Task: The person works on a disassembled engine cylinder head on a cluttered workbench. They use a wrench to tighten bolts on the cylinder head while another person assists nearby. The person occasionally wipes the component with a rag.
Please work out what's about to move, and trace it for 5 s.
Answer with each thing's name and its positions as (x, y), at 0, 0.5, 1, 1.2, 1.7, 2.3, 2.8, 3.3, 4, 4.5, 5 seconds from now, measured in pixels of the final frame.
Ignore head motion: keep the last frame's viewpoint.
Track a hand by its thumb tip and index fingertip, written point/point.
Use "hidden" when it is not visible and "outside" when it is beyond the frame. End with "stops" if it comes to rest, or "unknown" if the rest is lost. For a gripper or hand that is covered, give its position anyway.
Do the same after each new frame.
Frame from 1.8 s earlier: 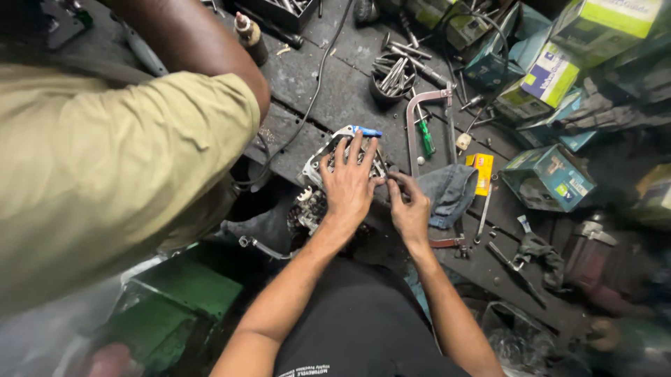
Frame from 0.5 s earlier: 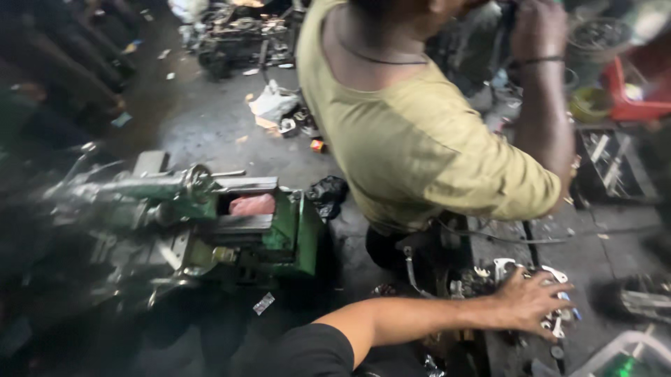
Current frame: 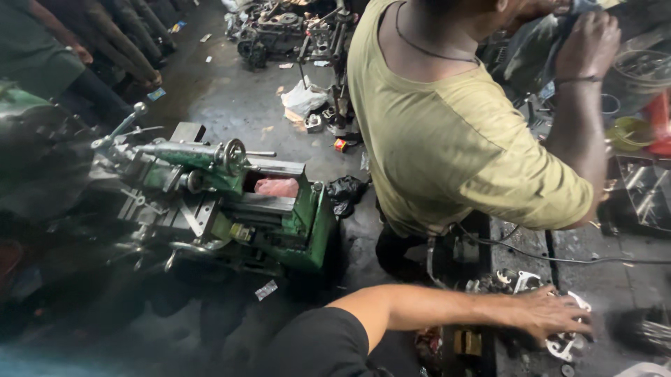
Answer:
metal engine cylinder head: (540, 312) (533, 346) (530, 339) (535, 336) (535, 342) (539, 339) (539, 340) (540, 338) (538, 339) (539, 333) (534, 333)
left hand: (546, 355)/(607, 342) outside/(595, 373) outside/(581, 360) outside/(589, 360) outside/(591, 363) outside/(597, 363) outside/(593, 360) outside/(591, 358) outside/(587, 357) outside/(587, 351) outside/(584, 351)

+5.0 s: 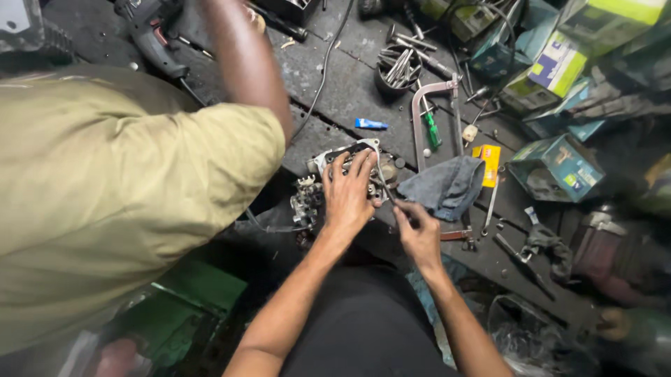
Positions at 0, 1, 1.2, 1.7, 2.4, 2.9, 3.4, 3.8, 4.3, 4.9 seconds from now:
thin metal hand tool: (390, 195) (387, 188) (389, 206) (386, 185) (385, 183) (390, 190) (394, 205) (394, 205) (386, 179) (394, 194)

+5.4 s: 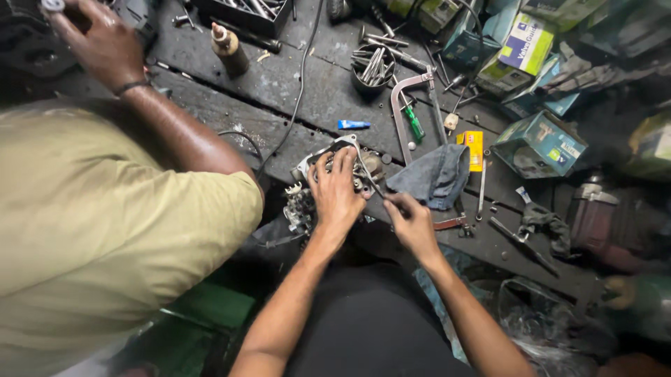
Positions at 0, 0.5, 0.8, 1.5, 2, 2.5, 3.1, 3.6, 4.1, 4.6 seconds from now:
thin metal hand tool: (379, 191) (373, 183) (374, 178) (422, 211) (402, 207) (377, 181) (378, 173) (383, 194) (378, 172) (384, 189)
right hand: (386, 204)/(387, 198) (385, 202)/(385, 195) (384, 199)/(385, 192) (417, 214)/(418, 211) (403, 221)/(406, 212) (382, 197)/(385, 187) (385, 196)/(387, 186) stops

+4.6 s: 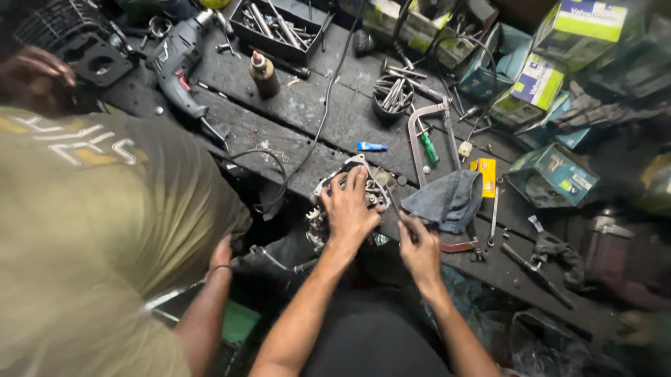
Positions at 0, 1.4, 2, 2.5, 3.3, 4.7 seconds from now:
thin metal hand tool: (395, 207) (418, 217) (405, 234) (402, 227) hidden (391, 204)
left hand: (382, 209)/(363, 167) (376, 219)/(379, 206) (366, 217)/(366, 199) (368, 218)/(364, 197) (366, 229)/(359, 203) (382, 213)/(368, 176)
right hand: (398, 213)/(400, 203) (415, 220)/(416, 212) (395, 226)/(400, 221) (394, 225)/(396, 220) (397, 229)/(400, 226) (398, 220)/(399, 211)

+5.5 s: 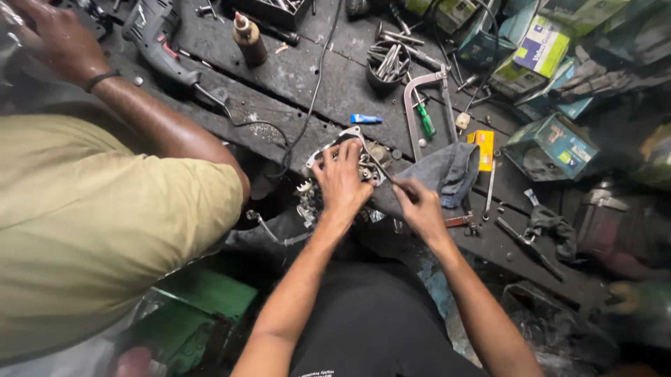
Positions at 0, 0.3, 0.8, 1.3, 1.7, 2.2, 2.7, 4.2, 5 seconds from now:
thin metal hand tool: (386, 174) (387, 167) (383, 173) (386, 172) (385, 181) (381, 168) (383, 170) (388, 186) (455, 202)
right hand: (396, 188)/(396, 180) (398, 183)/(399, 175) (392, 189)/(392, 181) (395, 184)/(394, 176) (395, 183)/(394, 176) (393, 187)/(392, 179) (394, 186)/(393, 178) (394, 193)/(394, 185) (442, 203)/(456, 189)

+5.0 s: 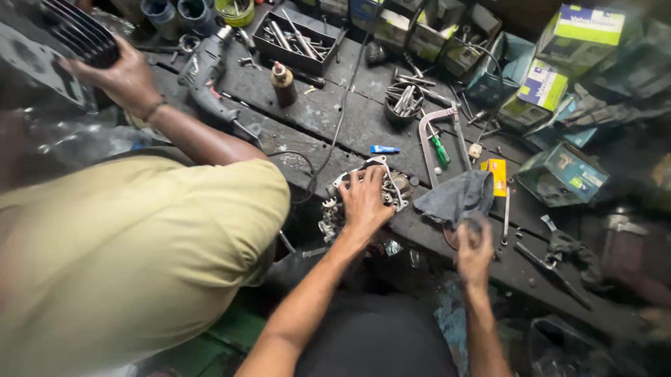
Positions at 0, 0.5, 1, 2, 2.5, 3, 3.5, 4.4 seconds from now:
thin metal hand tool: (472, 225) (441, 172) (441, 172) (441, 172) (441, 172) (441, 172) (441, 172) (464, 200)
blue-grey rag: (459, 198) (459, 198) (483, 214) (432, 214) (418, 217) (488, 235) (501, 230) (512, 223)
left hand: (394, 209)/(383, 171) (391, 207)/(379, 168) (394, 208)/(381, 168) (393, 209)/(380, 170) (393, 214)/(383, 165) (361, 237)/(370, 174) (381, 235)/(349, 184) (382, 257)/(359, 194)
right hand: (460, 228)/(473, 214) (428, 204)/(435, 182) (519, 184)/(519, 186) (414, 215)/(402, 202) (417, 216)/(407, 204) (505, 212)/(509, 201) (496, 213)/(507, 199) (466, 189)/(477, 185)

